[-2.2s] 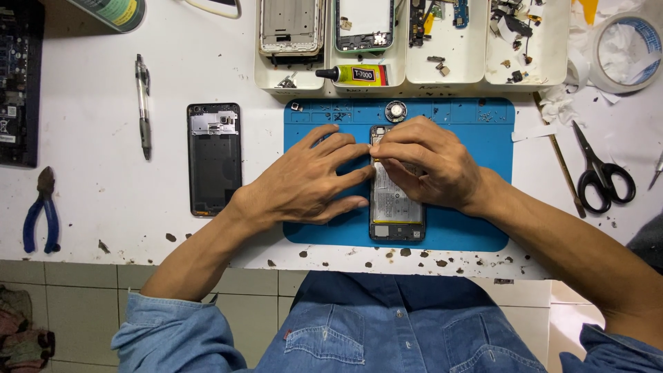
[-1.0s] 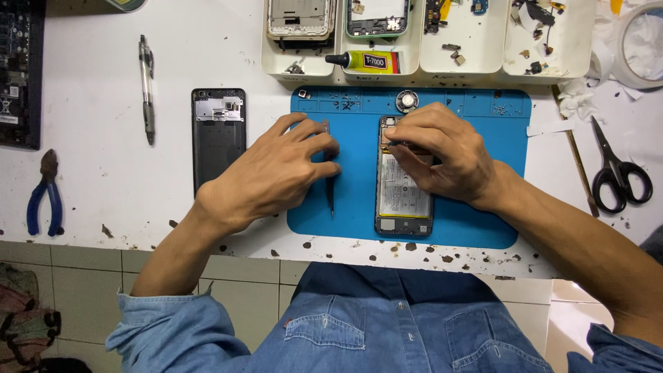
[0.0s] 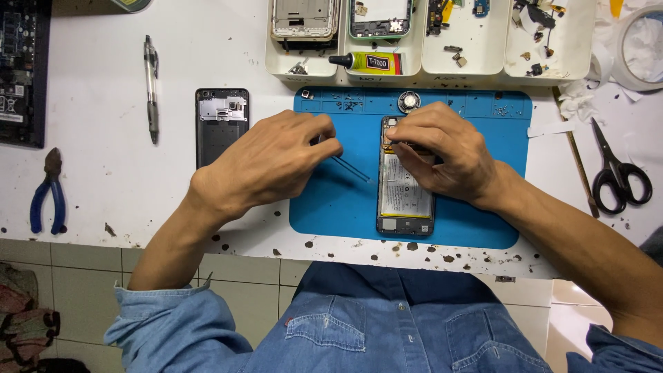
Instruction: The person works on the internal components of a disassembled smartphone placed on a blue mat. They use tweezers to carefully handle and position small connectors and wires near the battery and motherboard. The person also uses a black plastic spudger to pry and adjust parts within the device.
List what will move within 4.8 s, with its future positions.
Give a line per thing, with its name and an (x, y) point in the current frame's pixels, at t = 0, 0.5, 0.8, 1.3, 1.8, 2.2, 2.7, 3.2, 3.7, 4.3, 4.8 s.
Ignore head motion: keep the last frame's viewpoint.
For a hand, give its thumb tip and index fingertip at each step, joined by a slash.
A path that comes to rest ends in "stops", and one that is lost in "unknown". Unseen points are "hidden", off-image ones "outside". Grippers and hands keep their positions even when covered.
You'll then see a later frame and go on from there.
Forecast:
black ESD tweezers: (340, 162) (341, 138) (344, 141) (347, 144) (347, 145) (349, 145) stops
left hand: (305, 148)/(331, 149) (319, 136)/(328, 139) (321, 139)/(333, 142) (324, 142)/(337, 143) (326, 142)/(337, 141) (333, 143)/(344, 140) (335, 142)/(342, 144) (336, 141)/(337, 147) (338, 141)/(336, 148) (337, 141)/(338, 147) (340, 143)/(342, 146)

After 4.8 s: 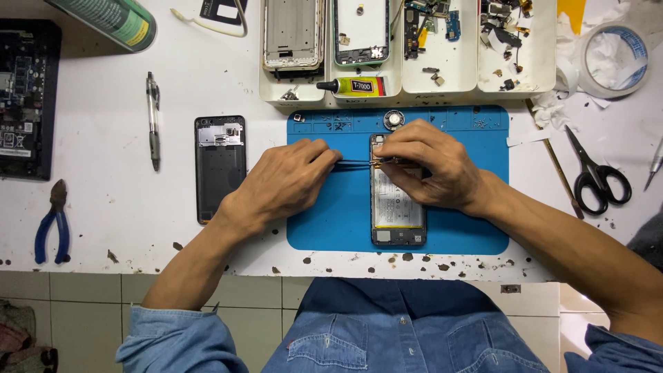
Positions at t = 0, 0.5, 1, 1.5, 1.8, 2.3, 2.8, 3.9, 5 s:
small black screwdriver: hidden hidden hidden (386, 157) (384, 157) (384, 156) (384, 156) (388, 148) (480, 153)
right hand: (380, 162)/(375, 151) (382, 160)/(377, 148) (383, 158)/(377, 149) (381, 157)/(377, 148) (380, 158)/(377, 148) (381, 158)/(377, 148) (384, 155)/(380, 145) (396, 139)/(394, 127) (491, 137)/(500, 109)

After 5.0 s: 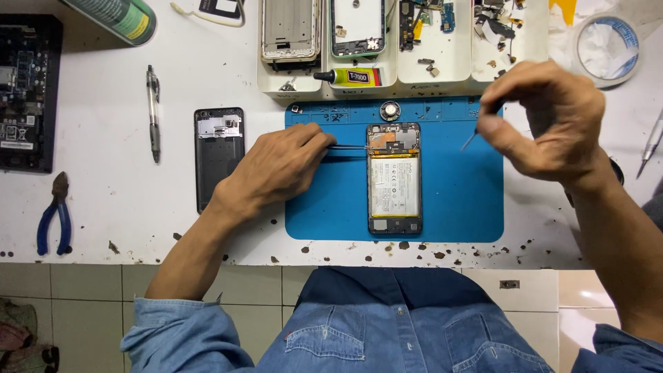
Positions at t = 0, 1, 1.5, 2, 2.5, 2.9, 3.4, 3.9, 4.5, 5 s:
black ESD tweezers: (337, 147) (450, 103) (448, 105) (415, 117) (367, 140) (386, 148) (425, 134) (453, 141) (482, 107) (479, 115)
small black screwdriver: (471, 138) hidden hidden hidden hidden hidden (448, 181) stops
left hand: (320, 149)/(327, 143) (417, 107)/(438, 99) (415, 110)/(440, 96) (398, 120)/(410, 114) (368, 146)/(371, 134) (392, 156)/(390, 141) (375, 140)/(377, 133) (392, 153)/(396, 149) (377, 176)/(380, 139) (388, 180)/(388, 153)
right hand: (483, 122)/(491, 95) (444, 201)/(436, 193) (445, 201)/(439, 195) (443, 181)/(430, 165) (428, 177)/(426, 160) (416, 169)/(412, 159) (459, 134)/(462, 132) (445, 146)/(433, 136) (471, 108)/(467, 102) (459, 116)/(459, 110)

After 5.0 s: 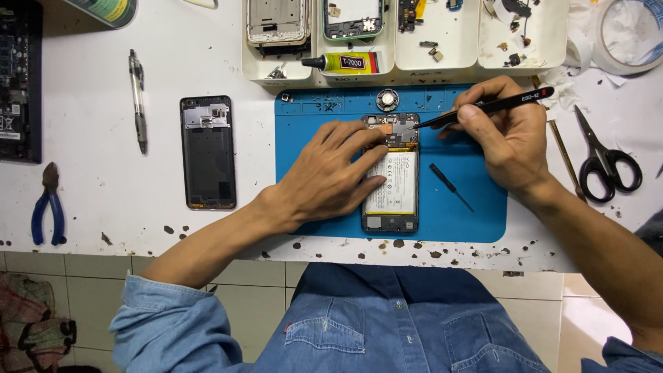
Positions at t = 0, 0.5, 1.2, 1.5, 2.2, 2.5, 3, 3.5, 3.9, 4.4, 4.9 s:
black ESD tweezers: (485, 109) (483, 105) (478, 106) (478, 110) (517, 108) (505, 110) (473, 136) (447, 157) (443, 154) (481, 148) (493, 116)
left hand: (384, 178)/(383, 149) (384, 177)/(385, 148) (385, 178)/(388, 147) (384, 178)/(379, 144) (376, 175)/(368, 124) (383, 208)/(382, 129) (377, 250)/(388, 174) (379, 244)/(380, 194) (372, 233)/(373, 196) (396, 253)/(414, 186) (398, 240)/(413, 174)
right hand: (463, 110)/(463, 103) (466, 105)/(463, 102) (461, 105)/(459, 102) (459, 111)/(457, 108) (513, 101)/(490, 115) (511, 98)/(475, 113) (459, 138)/(452, 130) (425, 201)/(425, 155) (418, 200)/(423, 153) (447, 145)/(437, 124) (458, 119)/(434, 115)

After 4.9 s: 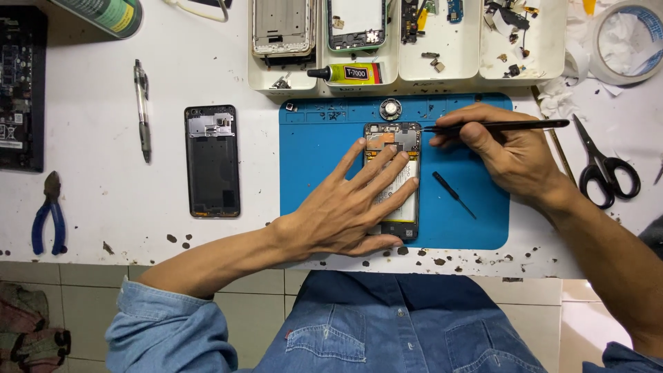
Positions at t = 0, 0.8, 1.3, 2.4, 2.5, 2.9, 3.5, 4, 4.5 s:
black ESD tweezers: (497, 125) (488, 129) (487, 131) (481, 116) (481, 117) (481, 116) (482, 125) stops
right hand: (462, 128)/(438, 124) (438, 147)/(439, 136) (436, 148)/(439, 137) (437, 138)/(434, 136) (437, 138)/(434, 136) (436, 141)/(434, 137) (438, 149)/(435, 143) (436, 145)/(434, 140) (432, 149)/(433, 143)

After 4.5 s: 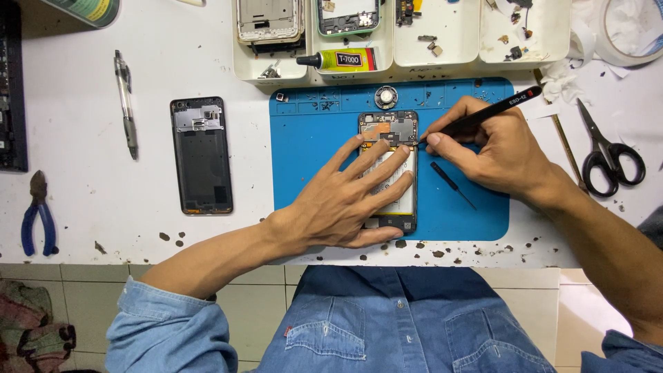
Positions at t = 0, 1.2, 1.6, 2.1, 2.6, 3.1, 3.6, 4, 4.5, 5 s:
black ESD tweezers: (480, 116) (439, 154) (433, 161) (438, 161) (439, 162) (450, 150) (448, 151) (447, 155) (451, 155) (457, 157)
left hand: (405, 236)/(413, 176) (363, 167)/(366, 130) (366, 176)/(375, 132) (366, 175)/(375, 133) (367, 176)/(368, 149) (335, 142)/(328, 141) (335, 143)/(330, 142) (332, 139)/(337, 137) stops
right hand: (429, 139)/(431, 133) (416, 165)/(412, 144) (412, 169)/(408, 150) (412, 166)/(412, 150) (412, 168)/(413, 150) (427, 155)/(430, 144) (420, 163)/(422, 148) (419, 155)/(417, 149) (423, 151)/(417, 137) (430, 146)/(429, 130)

